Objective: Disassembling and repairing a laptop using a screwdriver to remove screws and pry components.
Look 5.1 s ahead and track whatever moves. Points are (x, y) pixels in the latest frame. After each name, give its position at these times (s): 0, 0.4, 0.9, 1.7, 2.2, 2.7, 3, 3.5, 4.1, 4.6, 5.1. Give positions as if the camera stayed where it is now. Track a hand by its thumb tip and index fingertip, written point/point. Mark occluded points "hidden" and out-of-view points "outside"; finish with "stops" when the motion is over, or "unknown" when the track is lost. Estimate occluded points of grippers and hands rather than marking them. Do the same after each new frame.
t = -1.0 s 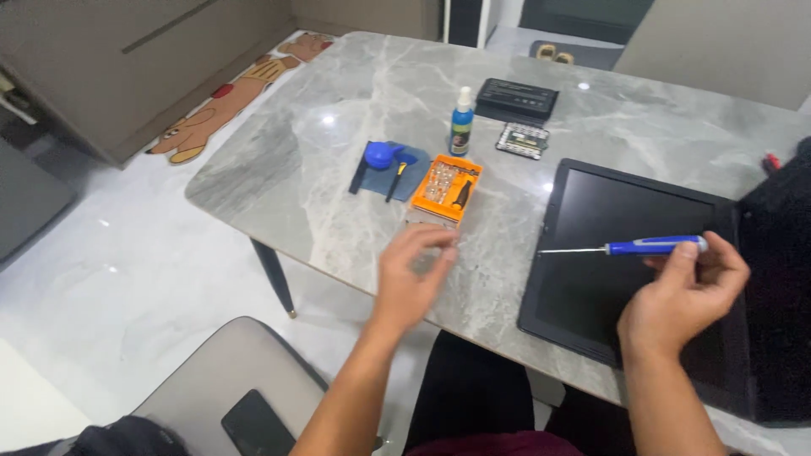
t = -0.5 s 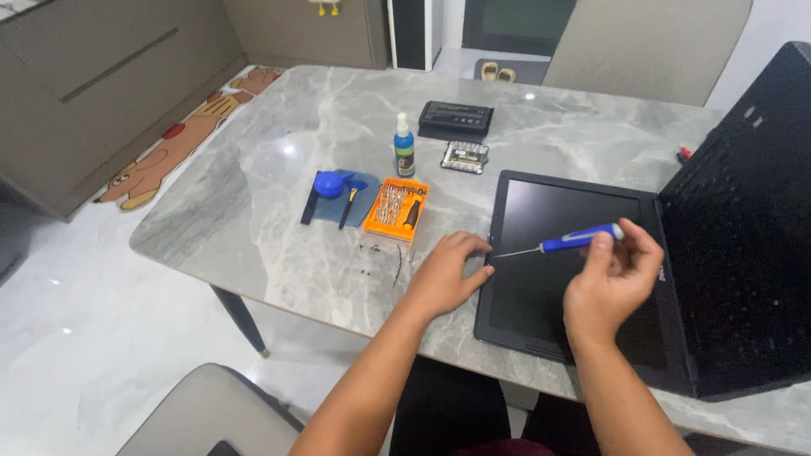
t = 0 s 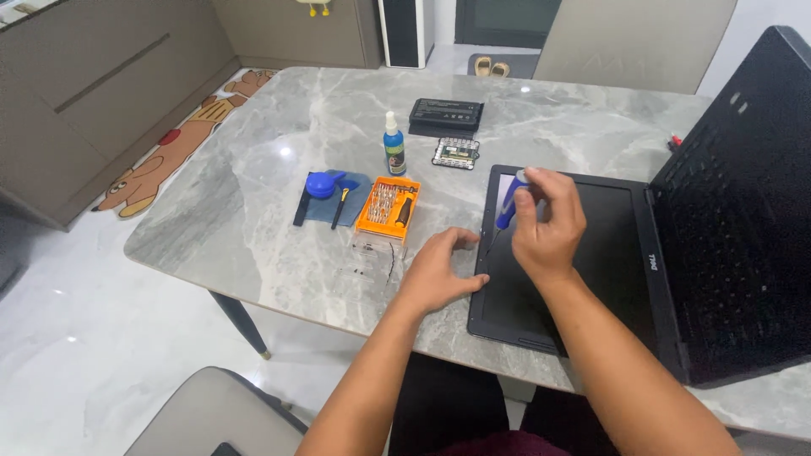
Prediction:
blue-handled screwdriver: (507, 210) (499, 214) (493, 207) (486, 203) (506, 192) (505, 184) (504, 189) (507, 193) (512, 189) stops
left hand: (485, 284)/(475, 242) (486, 279)/(480, 254) (485, 275)/(483, 251) (487, 269)/(482, 246) (493, 266)/(492, 239) (492, 260)/(489, 238) (493, 265)/(489, 238) (496, 266)/(492, 237) (495, 263)/(491, 233) (488, 259)/(492, 238) (489, 262)/(487, 252)
right hand: (521, 188)/(530, 171) (513, 191)/(521, 176) (496, 185)/(501, 169) (485, 190)/(493, 170) (512, 179)/(512, 170) (494, 195)/(508, 168) (514, 181)/(497, 178) (491, 195)/(502, 177) (532, 180)/(510, 174) (506, 183)/(514, 169) (522, 184)/(512, 169)

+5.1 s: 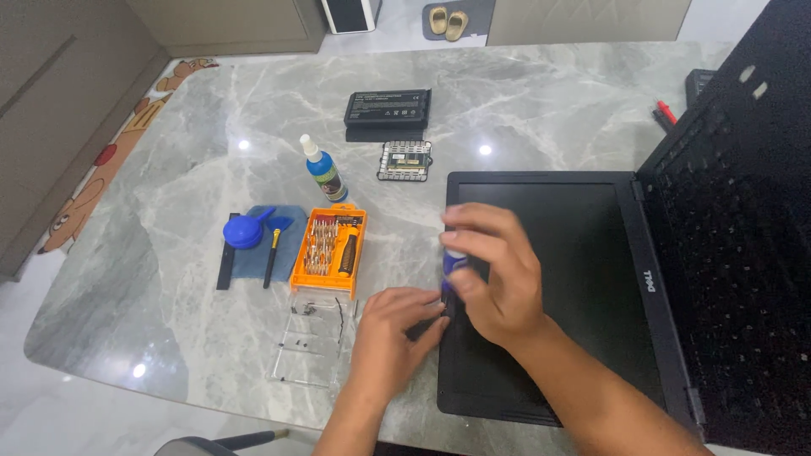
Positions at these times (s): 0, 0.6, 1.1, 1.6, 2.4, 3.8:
blue-handled screwdriver: (452, 272) (451, 270) (455, 270) (457, 270) (457, 263) (489, 241)
left hand: (447, 321)/(444, 309) (447, 323)/(443, 315) (446, 323)/(444, 309) (446, 321)/(443, 302) (444, 317)/(443, 298) (274, 366)/(277, 358)
right hand: (460, 270)/(447, 240) (462, 260)/(450, 234) (474, 247)/(458, 224) (456, 246)/(465, 223) (464, 241)/(465, 214) (532, 205)/(540, 185)

